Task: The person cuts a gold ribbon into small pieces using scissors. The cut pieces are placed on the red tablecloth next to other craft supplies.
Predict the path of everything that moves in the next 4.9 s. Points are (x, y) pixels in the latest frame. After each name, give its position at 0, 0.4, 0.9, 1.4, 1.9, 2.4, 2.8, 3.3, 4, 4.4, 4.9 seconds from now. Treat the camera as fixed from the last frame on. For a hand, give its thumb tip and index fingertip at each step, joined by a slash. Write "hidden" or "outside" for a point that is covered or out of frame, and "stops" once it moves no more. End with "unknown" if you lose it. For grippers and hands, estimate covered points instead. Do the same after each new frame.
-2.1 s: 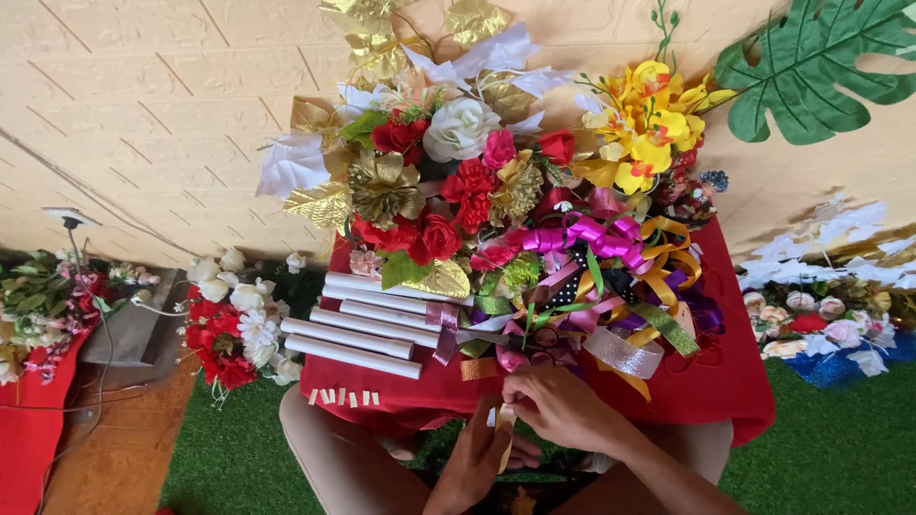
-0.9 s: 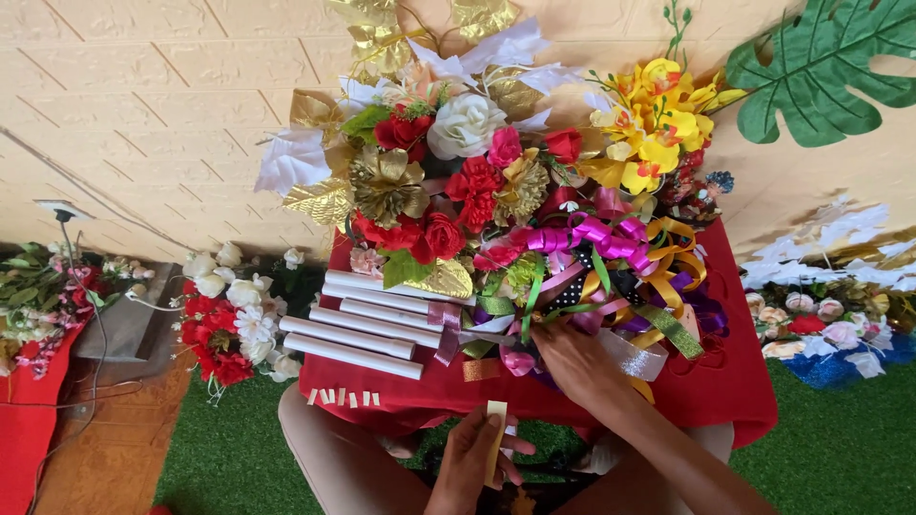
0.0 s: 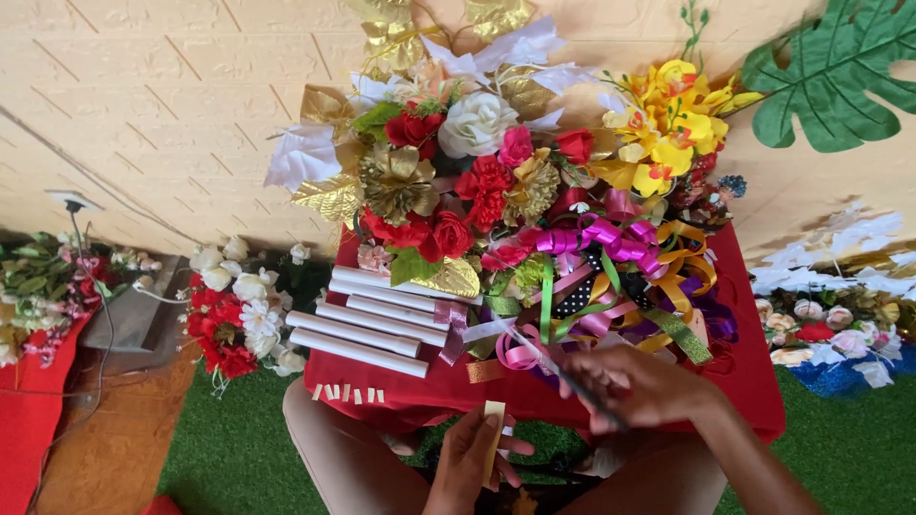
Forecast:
gold ribbon roll: (491, 441) (493, 438) (493, 439) (495, 439) (493, 440) (438, 408) (459, 400) (470, 399) (357, 409) (349, 437) (364, 443)
black-handled scissors: (570, 381) (554, 427) (550, 426) (551, 423) (557, 420) (555, 432) (557, 442) (551, 442) (543, 454) (555, 456) (538, 369)
small cut ribbon piece: hidden hidden hidden hidden (494, 399) (490, 425) hidden hidden hidden hidden hidden
left hand: (497, 412)/(515, 421) (497, 411)/(517, 419) (497, 412)/(519, 418) (498, 409)/(522, 419) (494, 411)/(520, 422) (475, 416)/(455, 391) (489, 427)/(490, 406) (494, 431)/(493, 418) (389, 393)/(373, 389) (386, 425)/(365, 418) (396, 428)/(382, 423)
right hand: (588, 432)/(567, 402) (592, 457)/(570, 451) (581, 457)/(562, 442) (580, 458)/(555, 434) (578, 448)/(551, 428) (586, 451)/(556, 423) (588, 457)/(554, 428) (585, 454)/(551, 428) (581, 464)/(542, 437) (587, 466)/(544, 441) (550, 384)/(533, 353)

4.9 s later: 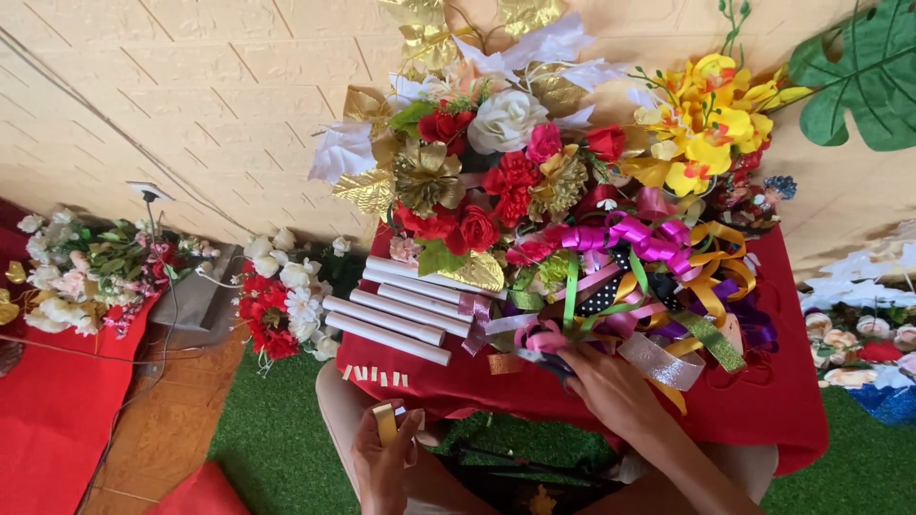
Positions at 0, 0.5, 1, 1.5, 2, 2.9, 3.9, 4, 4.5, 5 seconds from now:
gold ribbon roll: (386, 423) (394, 424) (411, 423) (408, 427) (394, 437) (415, 443) (450, 443) (451, 443) (463, 446) (481, 442)
black-handled scissors: (555, 363) (527, 335) (517, 364) (517, 364) (517, 364) (517, 364) (517, 364) (517, 364) (528, 371) (571, 369)
curled light pink ribbon: (542, 339) (542, 339) (542, 339) (542, 339) (542, 339) (522, 357) (628, 200) stops
small cut ribbon piece: hidden hidden hidden (436, 404) (402, 377) stops
left hand: (417, 412)/(404, 407) (424, 413)/(410, 406) (442, 415)/(429, 406) (434, 416)/(423, 406) (415, 420)/(412, 414) (428, 427)/(428, 417) (463, 434)/(467, 420) (464, 433)/(467, 420) (472, 437)/(480, 425) (482, 430)/(496, 424)
right hand: (572, 383)/(557, 351) (569, 360)/(554, 333) (453, 419)/(453, 411) (450, 406)/(453, 406) (415, 376)/(419, 378) (493, 365)/(512, 335) (673, 221)/(681, 191) (635, 301)/(638, 269) (547, 397)/(548, 362) (613, 411)/(593, 390)

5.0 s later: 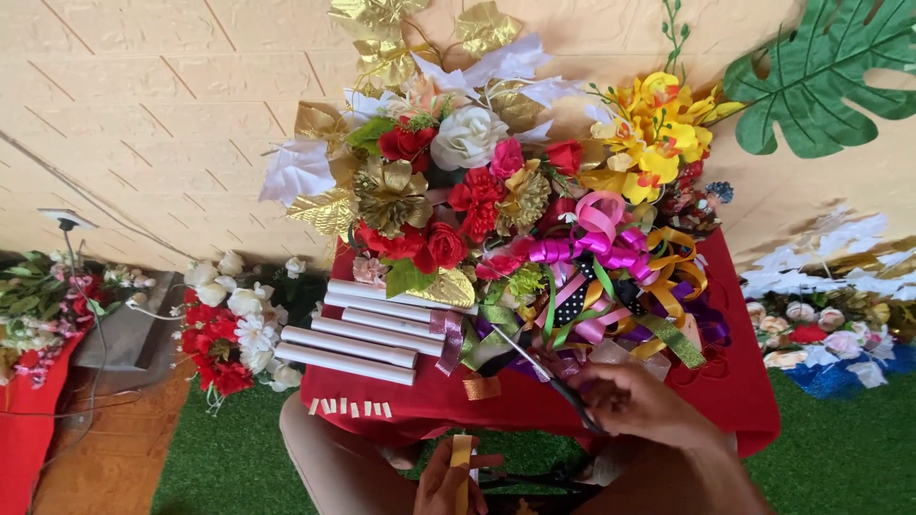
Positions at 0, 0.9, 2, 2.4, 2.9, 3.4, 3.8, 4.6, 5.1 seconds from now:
gold ribbon roll: (462, 462) (502, 453) (489, 446) (490, 444) (492, 432) (476, 428) (425, 452) (428, 441) (380, 452)
black-handled scissors: (554, 382) (509, 411) (537, 446) (544, 440) (547, 415) (541, 406) (533, 442) (528, 466) (540, 476)
small cut ribbon piece: hidden hidden hidden hidden hidden (480, 399) (468, 431) hidden hidden
left hand: (463, 450)/(476, 442) (515, 450)/(518, 433) (486, 420)/(500, 426) (488, 420)/(509, 426) (492, 407)/(510, 416) (481, 409)/(502, 419) (442, 436)/(453, 440) (463, 448)/(452, 438) (405, 422)/(396, 434)
right hand: (591, 416)/(570, 397) (511, 444)/(504, 403) (558, 482)/(537, 458) (563, 473)/(545, 459) (567, 453)/(545, 440) (551, 446)/(541, 440) (554, 468)/(529, 470) (565, 470)/(533, 442) (580, 484)/(545, 454)

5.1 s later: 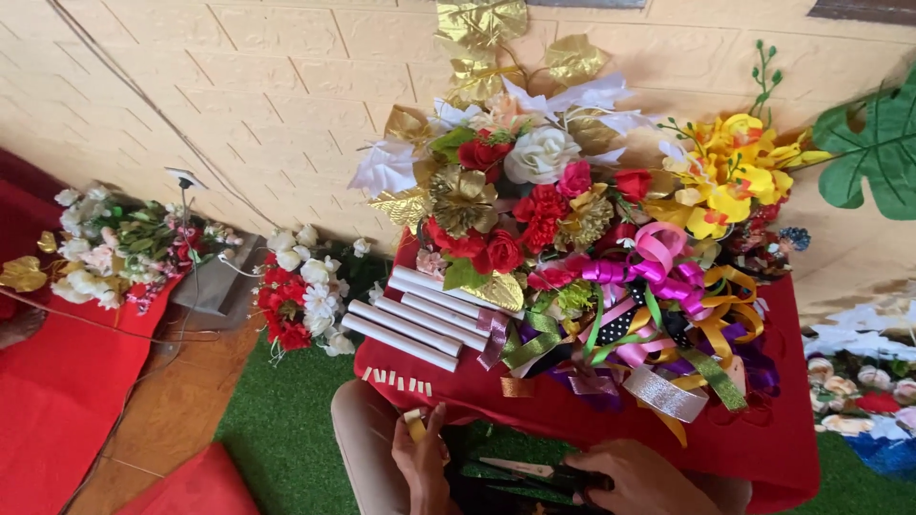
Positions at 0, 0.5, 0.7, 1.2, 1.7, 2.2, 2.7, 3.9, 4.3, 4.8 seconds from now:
gold ribbon roll: (415, 426) (414, 411) (411, 409) (430, 444) (526, 459) (527, 451) (529, 447) (530, 441) (530, 444) (493, 418)
black-handled scissors: (552, 473) (558, 483) (558, 481) (563, 469) (519, 408) (525, 403) (563, 405) (588, 448) (591, 448) (583, 458)
small cut ribbon piece: hidden hidden hidden hidden hidden hidden hidden hidden (535, 415) (527, 438)
left hand: (440, 405)/(430, 413) (439, 391)/(425, 393) (436, 388)/(421, 390) (435, 426)/(437, 421) (530, 445)/(542, 430) (535, 450)/(542, 426) (539, 428)/(557, 434) (533, 419)/(552, 435) (535, 421)/(555, 435) (523, 431)/(517, 417)
right hand: (590, 494)/(562, 460) (581, 508)/(558, 472) (580, 508)/(558, 473) (582, 502)/(562, 472) (537, 433)/(532, 401) (539, 435)/(534, 399) (560, 439)/(559, 409) (604, 487)/(583, 464) (606, 480)/(585, 461) (615, 479)/(588, 446)

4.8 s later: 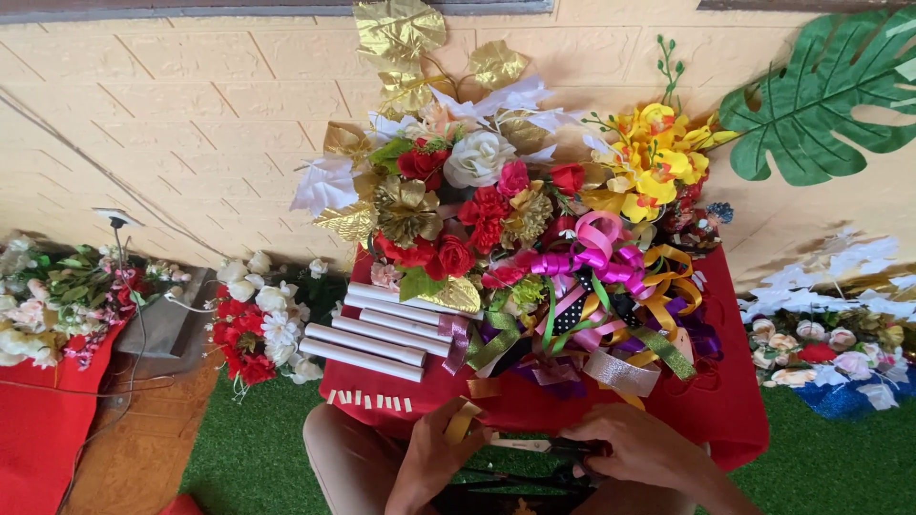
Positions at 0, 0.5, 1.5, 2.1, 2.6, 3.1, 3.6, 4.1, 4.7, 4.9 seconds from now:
gold ribbon roll: (461, 422) (407, 444) (411, 453) (506, 458) (509, 456) (498, 446) (500, 449) (498, 450) (482, 455) (453, 431)
black-handled scissors: (552, 446) (540, 446) (545, 444) (499, 415) (507, 414) (551, 428) (560, 441) (559, 441) (561, 436) (560, 446)
small cut ribbon piece: (495, 436) (467, 426) (417, 407) stops
small cut ribbon piece: hidden hidden hidden hidden hidden hidden hidden hidden (502, 416) (500, 437)
left hand: (491, 429)/(485, 417) (429, 421)/(422, 426) (407, 421)/(413, 434) (508, 447)/(518, 426) (516, 445)/(527, 414) (504, 424)/(520, 441) (505, 426)/(518, 435) (503, 424)/(521, 433) (490, 429)/(508, 440) (479, 431)/(475, 425)
right hand: (584, 462)/(556, 435) (577, 463)/(549, 437) (571, 467)/(548, 435) (518, 437)/(509, 404) (510, 443)/(501, 426) (571, 475)/(557, 445) (585, 475)/(558, 457) (581, 473)/(563, 463) (582, 467)/(556, 441) (583, 473)/(558, 453)

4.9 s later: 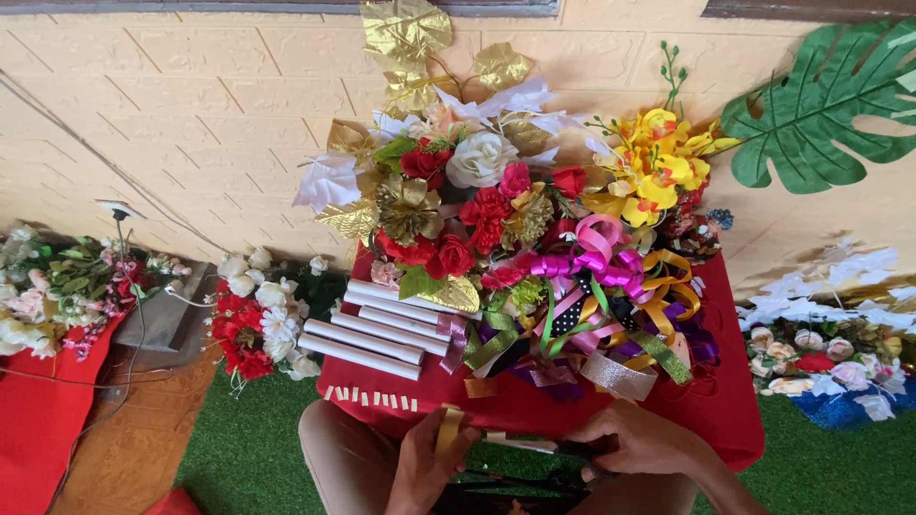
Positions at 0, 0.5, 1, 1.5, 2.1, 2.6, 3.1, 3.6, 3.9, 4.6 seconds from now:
gold ribbon roll: (449, 429) (450, 427) (403, 436) (409, 432) (505, 443) (507, 442) (505, 438) (494, 435) (494, 435) (486, 440)
black-handled scissors: (555, 446) (545, 456) (541, 468) (542, 426) (493, 399) (495, 398) (516, 392) (551, 416) stops
small cut ribbon piece: (495, 435) (465, 423) (442, 414) (424, 406) stops
left hand: (475, 429)/(471, 424) (484, 438)/(471, 429) (417, 407)/(410, 418) (424, 402)/(415, 412) (509, 434)/(516, 412) (513, 432)/(517, 406) (510, 417)/(530, 422) (491, 407)/(509, 419) stops
right hand: (578, 474)/(553, 453) (580, 468)/(556, 447) (571, 484)/(543, 461) (560, 456)/(541, 429) (510, 418)/(494, 398) (502, 423)/(493, 403) (526, 425)/(519, 404) (577, 451)/(554, 425) (576, 447)/(554, 431) (579, 434)/(549, 421)

